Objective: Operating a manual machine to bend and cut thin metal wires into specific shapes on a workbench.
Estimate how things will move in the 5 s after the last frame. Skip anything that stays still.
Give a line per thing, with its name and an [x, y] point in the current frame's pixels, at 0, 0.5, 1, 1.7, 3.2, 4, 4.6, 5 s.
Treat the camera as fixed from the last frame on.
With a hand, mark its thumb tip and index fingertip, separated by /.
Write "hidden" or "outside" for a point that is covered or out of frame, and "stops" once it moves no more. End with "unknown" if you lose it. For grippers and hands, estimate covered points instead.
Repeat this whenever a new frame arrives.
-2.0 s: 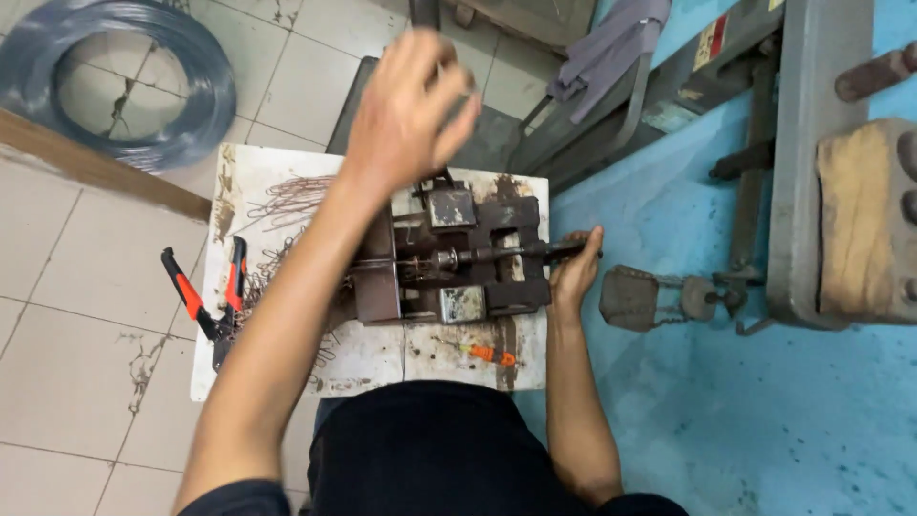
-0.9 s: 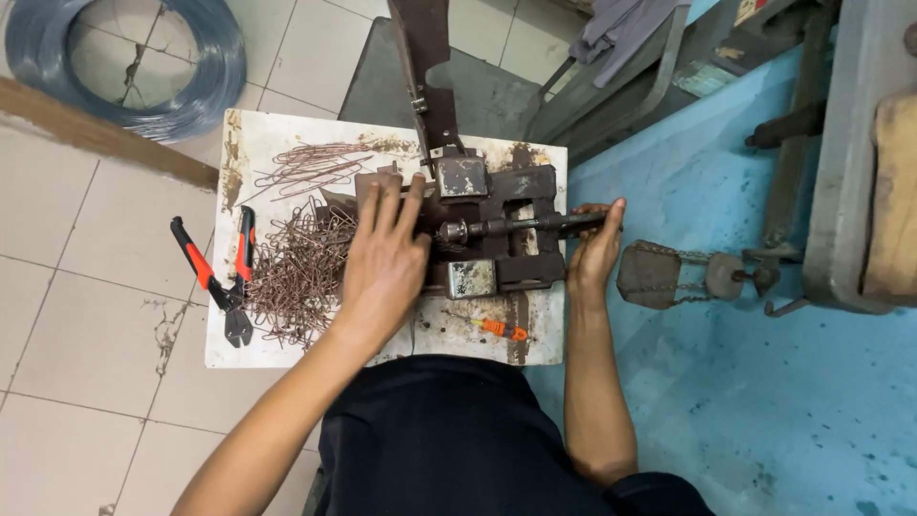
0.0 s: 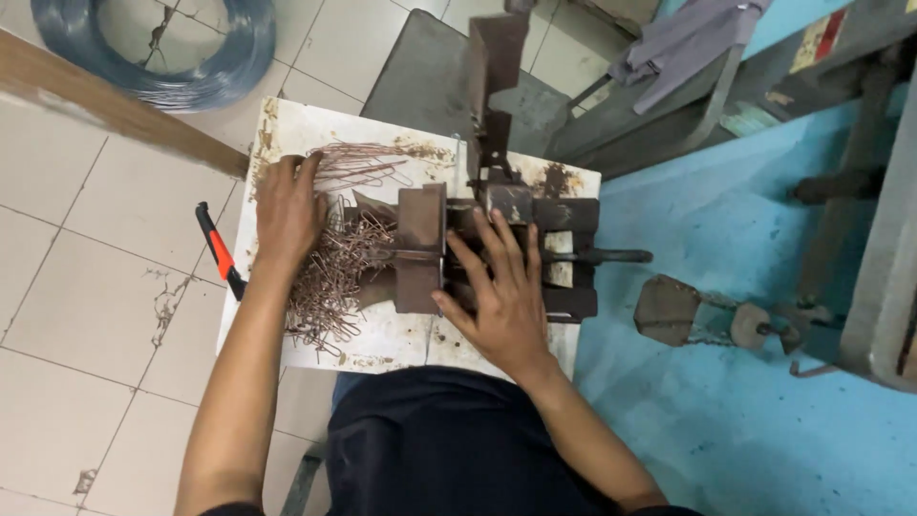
looped copper-colored wire piece: hidden hidden hidden [343, 175] [378, 169] [366, 144] [358, 140] [379, 149]
left hand: [320, 199]/[319, 158] [320, 181]/[324, 179] [305, 173]/[315, 181] [320, 187]/[332, 177] [354, 181]/[365, 167] [340, 168]/[351, 154] [357, 154]/[346, 128] [300, 123]/[312, 91]
right hand: [428, 291]/[446, 234] [448, 278]/[457, 242] [456, 275]/[463, 241] [457, 274]/[463, 246] [448, 265]/[456, 244] [386, 183]/[364, 126] [366, 143]/[374, 149] [429, 175]/[417, 171]

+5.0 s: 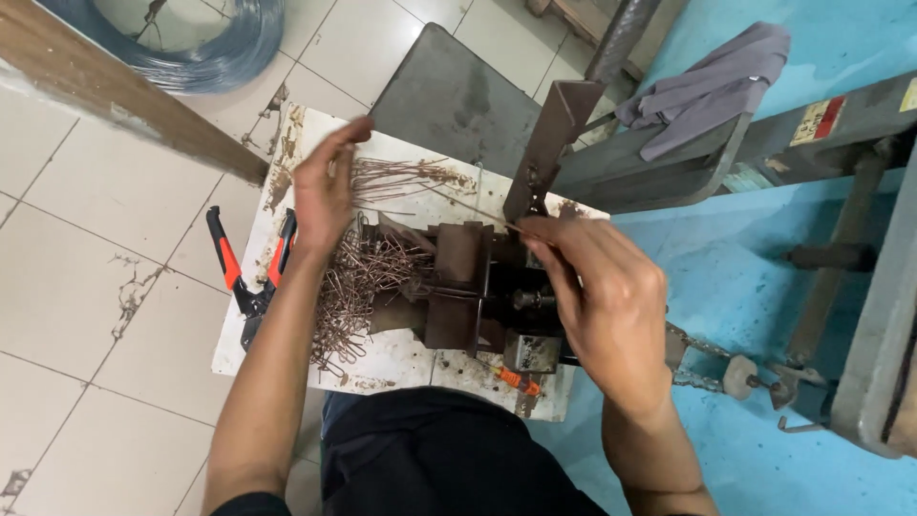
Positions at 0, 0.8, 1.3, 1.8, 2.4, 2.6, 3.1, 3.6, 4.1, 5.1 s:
looped copper-colored wire piece: [476, 209] [519, 283] [565, 316] [520, 313] [487, 306] [483, 306] [477, 302] [476, 304] [498, 311] [492, 302]
left hand: [350, 147]/[368, 118] [454, 251]/[458, 233] [536, 332]/[540, 313] [512, 333]/[507, 306] [460, 308]/[460, 305] [459, 304]/[456, 305] [433, 307]/[454, 299] [429, 305]/[456, 301] [432, 326]/[479, 301] [493, 327]/[478, 323]
right hand: [524, 241]/[512, 236] [556, 300]/[536, 276] [581, 317]/[569, 286] [524, 329]/[523, 278] [504, 326]/[499, 308] [506, 322]/[500, 311] [496, 314]/[498, 314] [501, 316]/[498, 314] [530, 335]/[542, 303] [504, 401]/[501, 396]

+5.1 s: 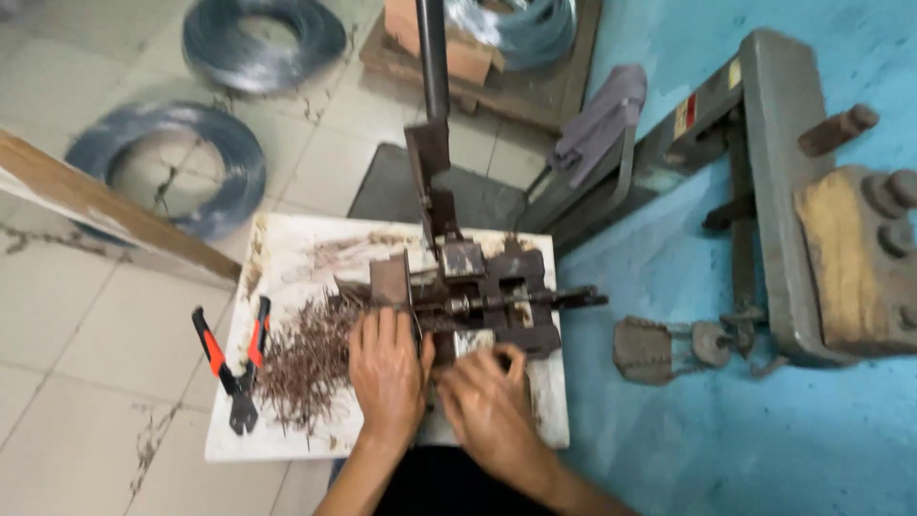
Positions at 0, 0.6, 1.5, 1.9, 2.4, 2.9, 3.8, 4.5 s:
black metal crank handle: [576, 295] [576, 295] [575, 293] [570, 292] [567, 291] [566, 292] [559, 294] [591, 326]
looped copper-colored wire piece: [415, 307] [420, 298] [407, 303] [400, 307] [387, 313] [377, 316] [352, 326] [377, 315]
left hand: [423, 329]/[407, 328] [426, 329]/[414, 307] [409, 345]/[424, 305] [405, 348]/[424, 307] [409, 347]/[422, 311] [413, 345]/[421, 309] [405, 340]/[412, 295] [406, 337]/[410, 294]
right hand: [440, 387]/[437, 384] [442, 334]/[425, 301] [579, 268]/[579, 272] [573, 272]/[574, 282] [575, 271]/[575, 285] [574, 271]/[576, 285] [563, 278]/[568, 281] [577, 323]/[587, 317]

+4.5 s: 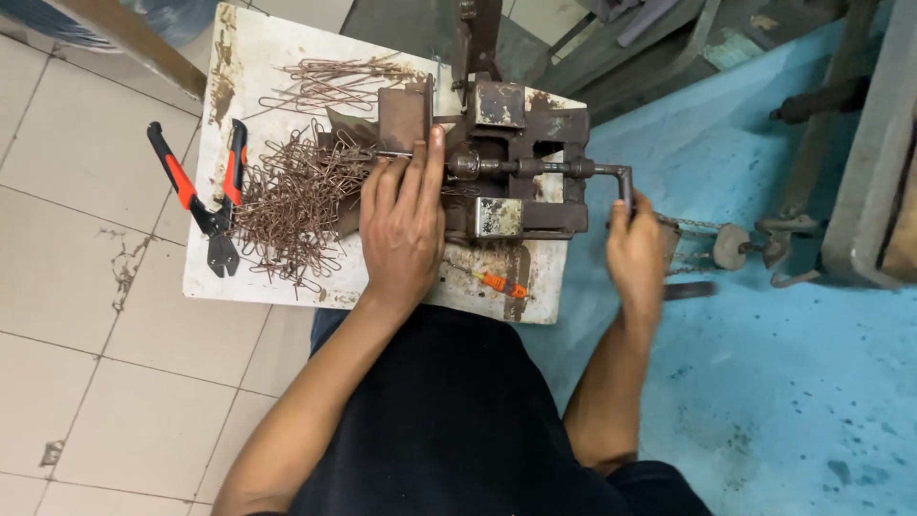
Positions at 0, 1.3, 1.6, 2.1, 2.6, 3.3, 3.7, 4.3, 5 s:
dark steel cutting lever with handle: [480, 29] [480, 29] outside [522, 160] [494, 196] stops
black metal crank handle: [628, 212] [673, 178] [683, 174] [686, 128] [632, 100] [664, 199] [578, 141] [582, 248] [634, 120]
left hand: [421, 193]/[437, 138] [491, 48]/outside outside [648, 181]/[590, 217] [575, 304]/[540, 299] [573, 309]/[534, 303] [573, 308]/[536, 301] [553, 312]/[525, 305] [562, 308]/[530, 302]
right hand: [615, 206]/[623, 201] [673, 203]/[682, 188] [666, 197]/[697, 162] [677, 144]/[732, 101] [667, 41]/[673, 17] [695, 248]/[692, 242] [574, 98]/[574, 77] [565, 304]/[564, 294] [660, 80]/[667, 56]

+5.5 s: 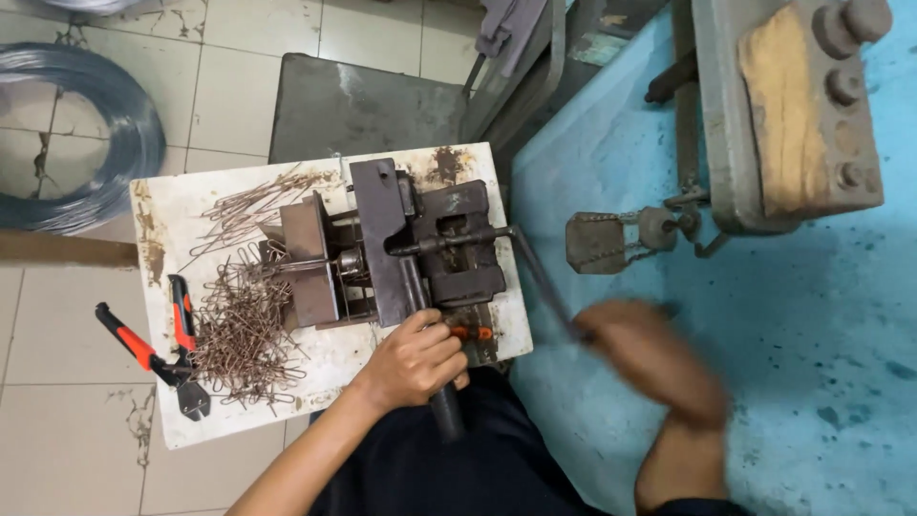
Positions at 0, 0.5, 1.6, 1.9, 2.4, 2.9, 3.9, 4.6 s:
dark steel cutting lever with handle: [405, 268] [407, 274] [410, 271] [417, 271] [414, 268] [413, 263] [406, 175] [323, 22]
black metal crank handle: [546, 284] [502, 221] [522, 269] [565, 254] [514, 199] [520, 260] [526, 234] [525, 233]
left hand: [475, 366]/[452, 365] [477, 370]/[454, 372] [479, 362]/[454, 365] [485, 361]/[459, 367] [477, 359]/[461, 364] [482, 359]/[468, 351] [431, 222]/[381, 164] [356, 17]/[354, 43]
right hand: [583, 315]/[573, 336] [490, 199]/[479, 182] [517, 319]/[528, 325] [622, 276]/[608, 262] [503, 165]/[499, 154] [499, 309]/[503, 282] [523, 219]/[509, 227] [533, 215]/[512, 221]

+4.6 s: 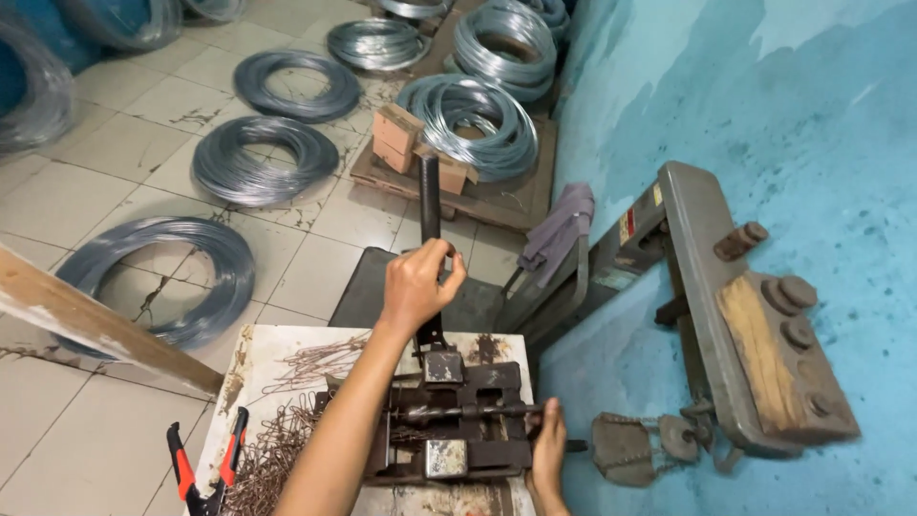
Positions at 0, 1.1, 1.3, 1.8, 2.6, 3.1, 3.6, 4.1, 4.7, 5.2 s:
looped copper-colored wire piece: hidden hidden hidden [301, 386] [297, 362] [381, 387] [381, 407] [393, 410] [396, 408] [407, 412]
left hand: [453, 253]/[448, 265] [307, 423]/[311, 408] [301, 416]/[302, 403] [266, 402]/[270, 399] [264, 382]/[272, 375] [364, 395]/[373, 390] [352, 408]/[356, 396] [377, 429]/[384, 422] [378, 431]/[391, 411] [393, 453]/[403, 412]
right hand: [555, 404]/[536, 407] [388, 439]/[390, 404] [340, 455]/[335, 399] [348, 450]/[341, 399] [346, 446]/[340, 397] [399, 401]/[399, 355] [419, 404]/[416, 397] [400, 412]/[398, 406] [406, 403]/[404, 411] [432, 436]/[441, 410]

